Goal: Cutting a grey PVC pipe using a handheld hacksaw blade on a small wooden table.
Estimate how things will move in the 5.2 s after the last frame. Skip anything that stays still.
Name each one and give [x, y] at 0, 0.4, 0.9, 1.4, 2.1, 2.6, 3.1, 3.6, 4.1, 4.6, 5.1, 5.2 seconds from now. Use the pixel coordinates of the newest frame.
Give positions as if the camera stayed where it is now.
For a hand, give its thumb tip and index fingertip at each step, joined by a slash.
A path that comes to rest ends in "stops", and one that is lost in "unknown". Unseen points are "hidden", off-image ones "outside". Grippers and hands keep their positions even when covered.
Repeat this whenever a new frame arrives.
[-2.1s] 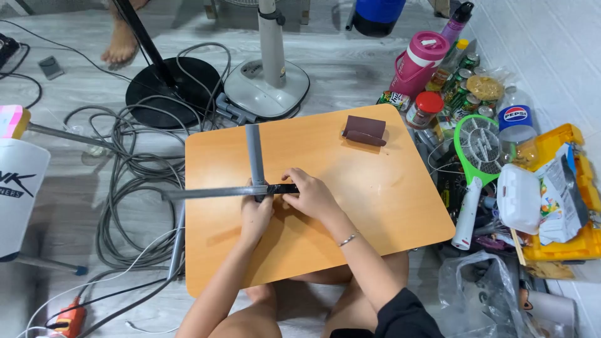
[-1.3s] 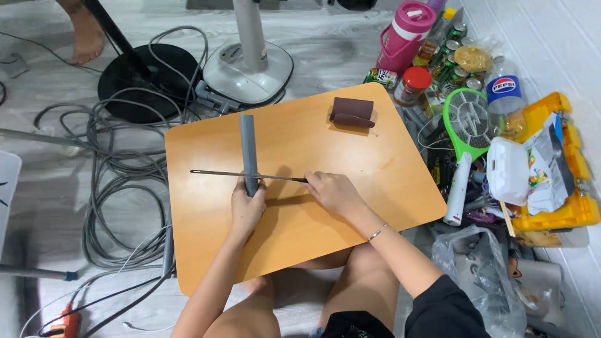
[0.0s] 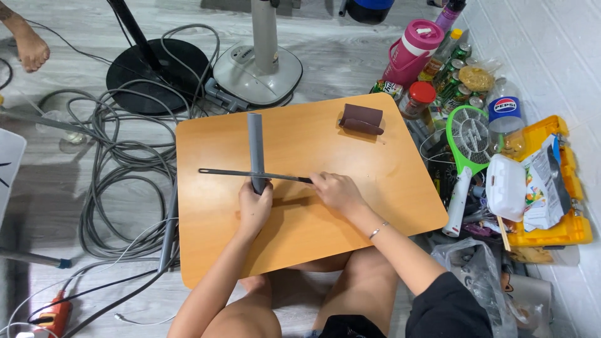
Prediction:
grey PVC pipe: [256, 154] [266, 157] [263, 157] [270, 156] [254, 155] [261, 156] [266, 157] [248, 156] [267, 161] [256, 160] [267, 162] [266, 162]
black hacksaw blade: [259, 175] [241, 174] [240, 177] [262, 176] [280, 177] [228, 177] [261, 179] [283, 178] [227, 178] [272, 183] [237, 182] [238, 181]
left hand: [268, 182]/[269, 181] [275, 184]/[276, 189] [274, 181]/[272, 192] [277, 183]/[273, 197] [270, 178]/[264, 194] [274, 182]/[268, 194] [271, 183]/[268, 198] [263, 181]/[262, 192] [275, 190]/[271, 202] [269, 187]/[264, 198] [275, 190]/[270, 203] [275, 188]/[271, 199]
right hand: [313, 186]/[313, 177] [296, 187]/[298, 178] [295, 186]/[302, 179] [316, 187]/[318, 179] [328, 186]/[331, 176] [289, 184]/[290, 174] [317, 184]/[317, 176] [332, 181]/[336, 173] [288, 188]/[289, 178] [323, 192]/[323, 181] [295, 191]/[294, 180] [296, 190]/[295, 180]

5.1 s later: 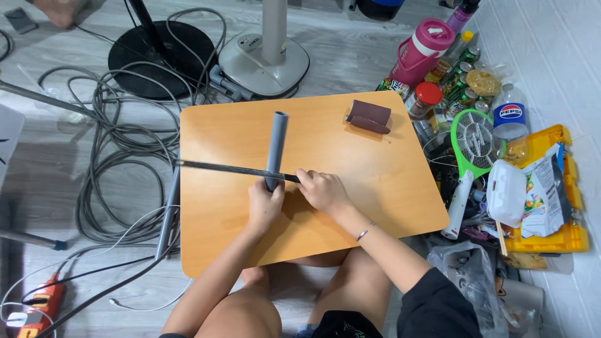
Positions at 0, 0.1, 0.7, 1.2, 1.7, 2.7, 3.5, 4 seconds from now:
grey PVC pipe: [276, 152] [275, 152] [287, 152] [287, 154] [287, 154] [287, 156] [282, 154] [254, 154]
black hacksaw blade: [242, 170] [243, 169] [279, 172] [254, 168] [259, 169] [261, 170] [261, 171] [236, 181]
left hand: [282, 181]/[276, 193] [282, 179]/[277, 190] [288, 182]/[281, 190] [290, 185]/[286, 189] [289, 186]/[288, 190] [287, 187]/[288, 185] [285, 184]/[288, 182] [271, 185]/[273, 183]
right hand: [300, 184]/[300, 172] [300, 183]/[301, 173] [325, 185]/[327, 173] [309, 184]/[307, 173] [307, 185]/[308, 177] [310, 185]/[313, 187] [310, 179]/[314, 179] [288, 164]/[297, 170]

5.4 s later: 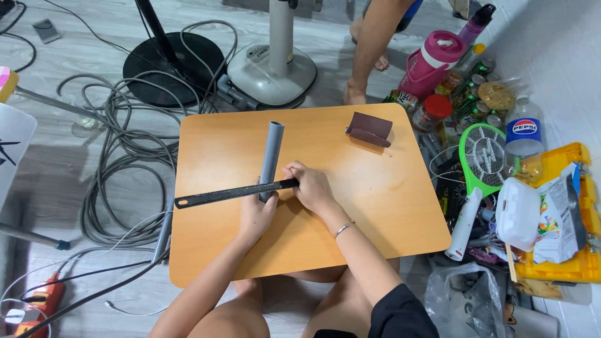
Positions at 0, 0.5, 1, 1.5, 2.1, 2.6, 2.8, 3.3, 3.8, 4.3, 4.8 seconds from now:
grey PVC pipe: [270, 162] [273, 160] [249, 159] [241, 158] [248, 165] [250, 163] [255, 161] stops
left hand: [276, 197]/[269, 181] [275, 197]/[273, 180] [262, 190]/[263, 189] [257, 187]/[255, 193] [264, 188]/[264, 193] [260, 190]/[261, 193] [265, 193]/[265, 192] stops
right hand: [283, 171]/[292, 185] [287, 173]/[297, 184] [286, 171]/[299, 187] [290, 169]/[305, 187] [297, 166]/[308, 184] [301, 171]/[305, 183] [300, 168]/[305, 183] stops

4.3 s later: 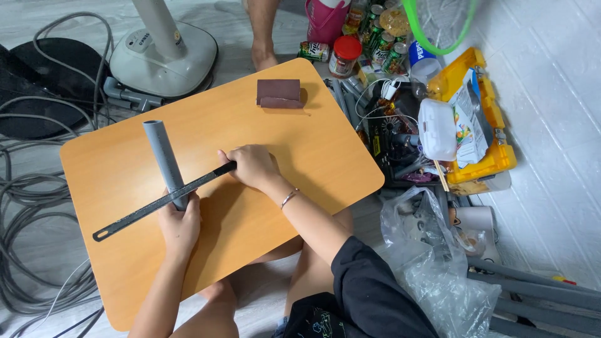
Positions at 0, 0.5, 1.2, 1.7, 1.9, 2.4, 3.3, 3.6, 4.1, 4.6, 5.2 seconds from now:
grey PVC pipe: [167, 166] [171, 167] [184, 163] [163, 167] [162, 167] [177, 163] [181, 163] [132, 173] [170, 166] [167, 165] [160, 168]
black hacksaw blade: [169, 199] [170, 201] [162, 205] [177, 192] [176, 192] [155, 204] [158, 203] [179, 186] [171, 196] [175, 191] [181, 188]
left hand: [191, 196]/[190, 194] [194, 195]/[192, 191] [203, 197]/[200, 190] [193, 195]/[191, 203] [190, 195]/[191, 203] [199, 191]/[197, 204] [201, 191]/[199, 206] [174, 193]/[179, 208] [196, 197]/[193, 205] stops
right hand: [221, 155]/[238, 169] [220, 157]/[239, 172] [227, 174]/[230, 173] [223, 155]/[242, 170] [223, 154]/[243, 171] [208, 165]/[223, 178] [217, 171]/[226, 176] [227, 152]/[242, 168] [218, 158]/[237, 174] [217, 161]/[235, 175] [222, 153]/[238, 171]

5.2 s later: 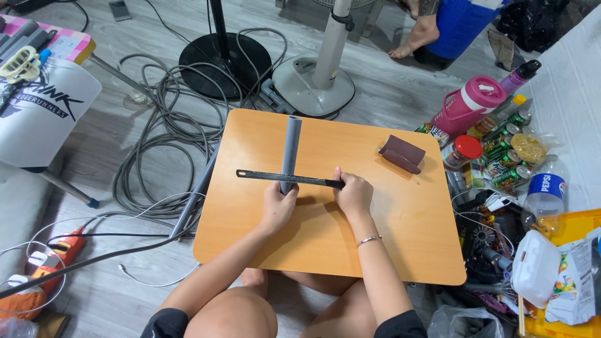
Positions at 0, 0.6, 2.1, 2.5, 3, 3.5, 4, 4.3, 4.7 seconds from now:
grey PVC pipe: [290, 156] [289, 155] [306, 162] [305, 156] [312, 163] [286, 152] [288, 162] [297, 161] [304, 160]
black hacksaw blade: [292, 178] [298, 178] [296, 181] [291, 174] [276, 174] [306, 175] [317, 183] [285, 184] [266, 180]
left hand: [297, 189]/[292, 195] [298, 187]/[293, 193] [312, 196]/[303, 178] [310, 193]/[303, 179] [311, 200]/[306, 187] [296, 185]/[293, 182] [296, 192]/[294, 181] [302, 194]/[297, 184] [308, 187]/[301, 183]
right hand: [337, 170]/[340, 190] [341, 171]/[343, 190] [334, 175]/[338, 195] [333, 176]/[337, 198] [321, 176]/[327, 195] [354, 165]/[353, 185] [357, 165]/[359, 187] [340, 170]/[341, 188] [325, 175]/[330, 187]

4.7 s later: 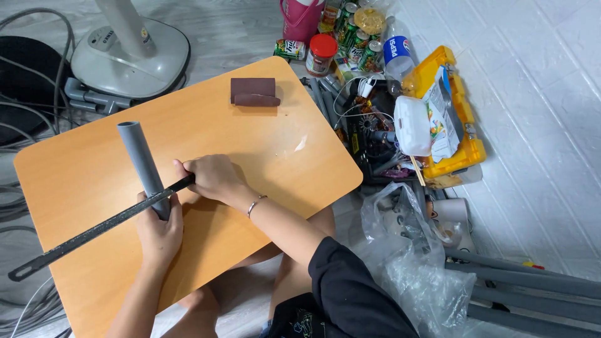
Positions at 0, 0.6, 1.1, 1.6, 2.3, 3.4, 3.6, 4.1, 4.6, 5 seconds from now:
grey PVC pipe: [146, 171] [146, 168] [148, 168] [145, 168] [99, 183] [125, 172] [126, 173] [137, 171] [142, 167] [142, 166]
black hacksaw blade: [109, 223] [106, 210] [114, 211] [116, 207] [132, 172] [148, 184] [149, 188] [145, 191] [146, 186] [146, 185]
left hand: [173, 195]/[162, 197] [172, 198]/[165, 197] [175, 196]/[168, 202] [173, 197]/[164, 190] [146, 198]/[138, 196] [159, 198]/[155, 191] [163, 196]/[156, 190] [168, 197]/[162, 192] [173, 197]/[167, 193] [173, 196]/[167, 190]
right hand: [182, 173]/[197, 181] [187, 177]/[197, 182] [187, 178]/[196, 181] [182, 185]/[187, 181] [199, 163]/[192, 159] [204, 172]/[215, 169] [194, 172]/[215, 171] [193, 163]/[213, 171] [195, 164]/[213, 171] [204, 166]/[208, 171]

